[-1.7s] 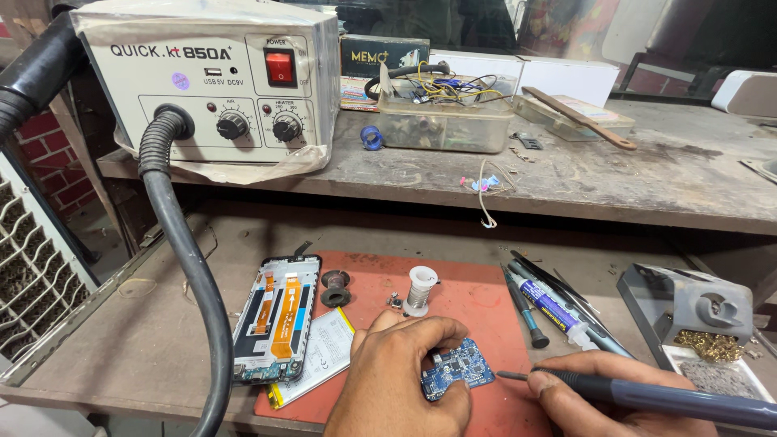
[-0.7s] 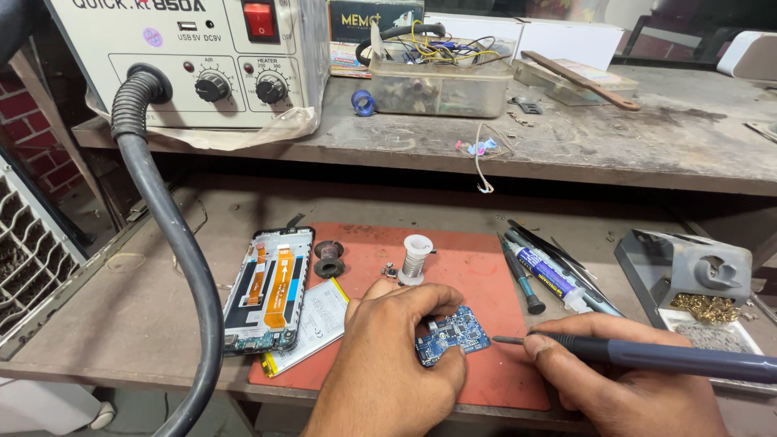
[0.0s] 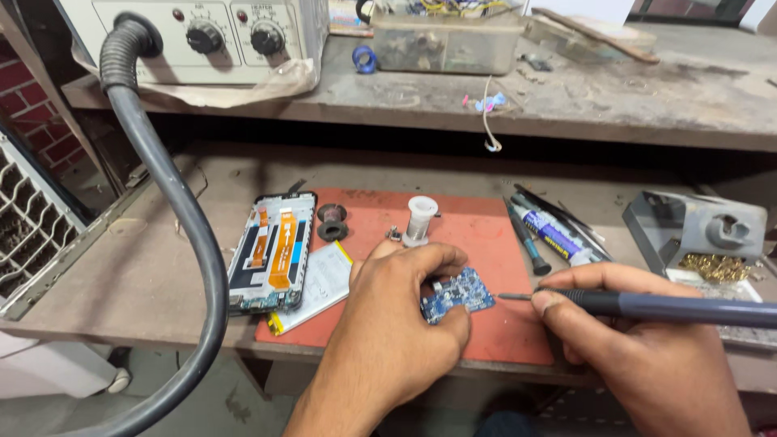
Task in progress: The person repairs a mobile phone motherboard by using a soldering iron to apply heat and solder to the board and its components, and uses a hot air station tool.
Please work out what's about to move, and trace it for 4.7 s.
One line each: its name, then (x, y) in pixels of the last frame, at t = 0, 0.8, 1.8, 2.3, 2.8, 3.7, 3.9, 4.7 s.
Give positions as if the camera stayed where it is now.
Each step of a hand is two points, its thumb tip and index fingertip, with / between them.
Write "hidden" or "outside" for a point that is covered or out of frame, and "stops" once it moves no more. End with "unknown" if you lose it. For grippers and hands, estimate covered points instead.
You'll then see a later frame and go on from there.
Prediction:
blue-grey soldering iron: (643, 307) (639, 303) (638, 305) (639, 304) (636, 303) (620, 270) stops
right hand: (547, 305)/(552, 291) (549, 303)/(551, 291) (550, 303)/(553, 296) (547, 302)/(552, 296) (547, 302)/(551, 294) (528, 275)/(532, 277) stops

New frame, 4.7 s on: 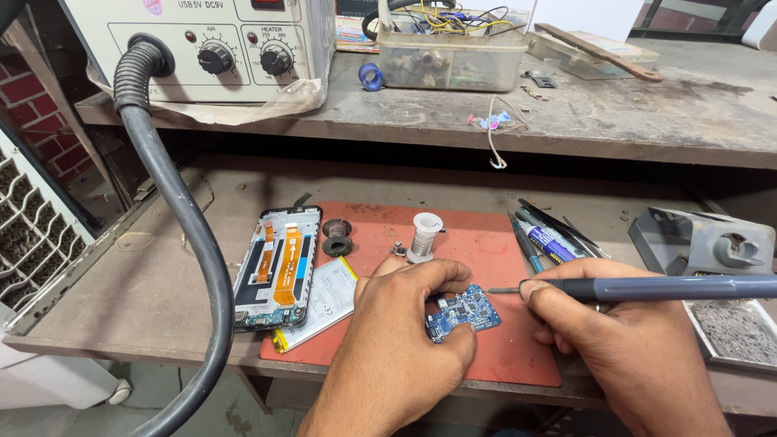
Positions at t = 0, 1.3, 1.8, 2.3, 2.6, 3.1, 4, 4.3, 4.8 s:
blue-grey soldering iron: (629, 289) (629, 289) (629, 289) (628, 290) (650, 310) stops
right hand: (536, 293)/(540, 295) (534, 294)/(537, 297) (533, 296)/(537, 296) (534, 295)/(538, 295) (550, 303)/(553, 287) (556, 313)/(559, 311) stops

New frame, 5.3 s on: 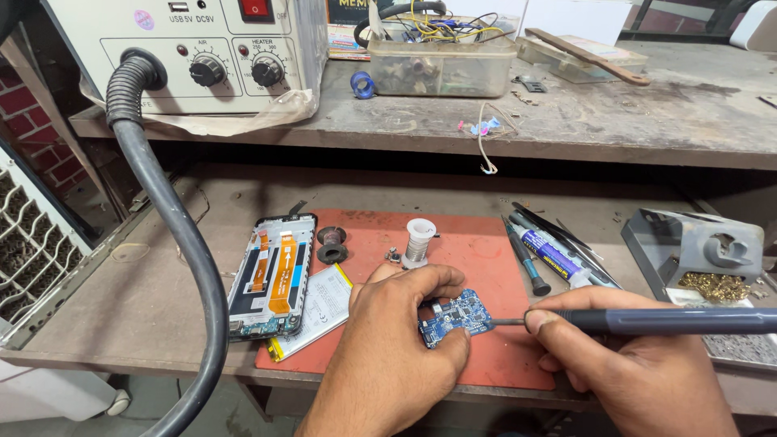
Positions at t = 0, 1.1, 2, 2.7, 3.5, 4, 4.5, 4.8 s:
blue-grey soldering iron: (635, 322) (635, 320) (633, 320) (632, 321) (632, 320) (632, 321) (642, 319) (657, 313)
left hand: (459, 330)/(457, 280) (460, 333)/(461, 281) (454, 335)/(455, 284) (456, 334)/(457, 286) (457, 334)/(457, 285) (456, 333)/(457, 282) (457, 334)/(458, 287) (458, 322)/(445, 260)
right hand: (542, 320)/(546, 317) (542, 320)/(545, 315) (539, 318)/(542, 316) (539, 319)/(543, 314) (536, 323)/(540, 318) (536, 321)/(540, 318) (547, 317)/(546, 312) (563, 304)/(561, 303)

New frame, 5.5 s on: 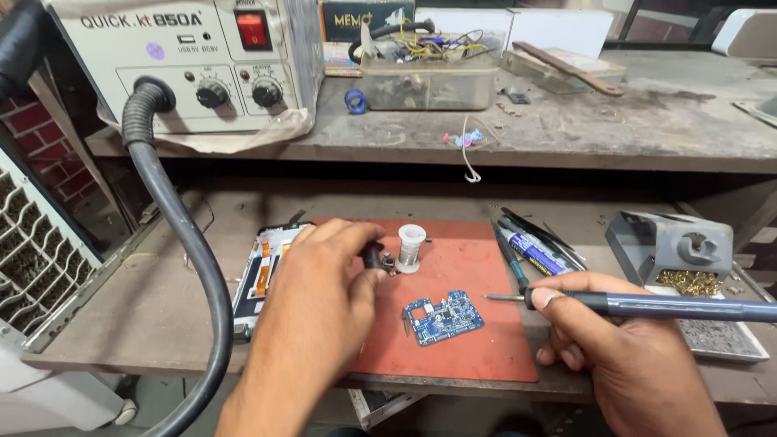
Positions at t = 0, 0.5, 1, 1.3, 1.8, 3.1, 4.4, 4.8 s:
blue-grey soldering iron: (631, 305) (630, 306) (627, 308) (629, 309) (627, 308) (626, 309) (587, 323) (589, 324)
dark spool of thin wire: (371, 256) (370, 305) (353, 332) (354, 310) hidden (322, 261) (443, 316) (448, 322)
left hand: (365, 275)/(374, 230) (356, 319)/(378, 284) (349, 357)/(367, 333) (351, 329)/(370, 292) (325, 288)/(344, 264) (321, 272)/(324, 236) (435, 340)/(451, 286) (437, 346)/(436, 278)
right hand: (546, 304)/(541, 298) (544, 302)/(541, 298) (545, 304)/(541, 298) (545, 303)/(539, 296) (544, 304)/(538, 298) (541, 304)/(536, 296) (502, 316)/(516, 267) (526, 291)/(518, 264)

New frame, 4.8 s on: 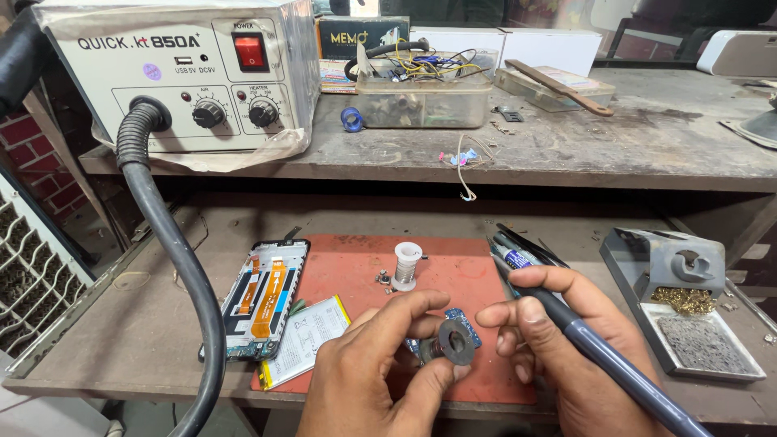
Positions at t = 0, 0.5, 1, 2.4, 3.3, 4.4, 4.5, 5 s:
blue-grey soldering iron: (589, 344) (603, 331) (582, 339) (571, 343) (574, 355) (613, 361) (624, 356) (633, 357)
left hand: (437, 368)/(435, 299) (443, 362)/(434, 315) (441, 368)/(439, 309) (471, 353)/(461, 338) (453, 344)/(449, 333) (454, 339)/(452, 335) stops
right hand: (525, 311)/(516, 282) (526, 308)/(539, 274) (500, 322)/(504, 279) (491, 321)/(508, 279) (489, 343)/(517, 291) (534, 342)/(535, 311) (539, 348)/(539, 323) (542, 353)/(545, 341)

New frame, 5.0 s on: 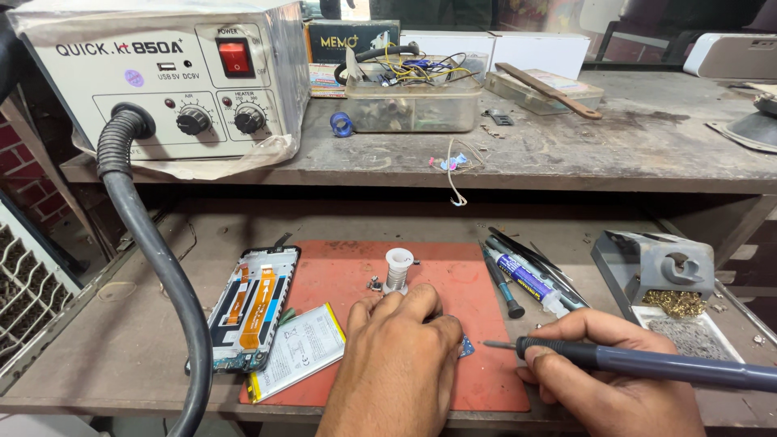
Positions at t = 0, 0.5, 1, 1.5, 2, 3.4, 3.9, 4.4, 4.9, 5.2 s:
blue-grey soldering iron: (625, 362) (614, 359) (614, 362) (613, 360) stops
left hand: (448, 350)/(450, 345) (448, 347)/(455, 341) (449, 344)/(460, 339) stops

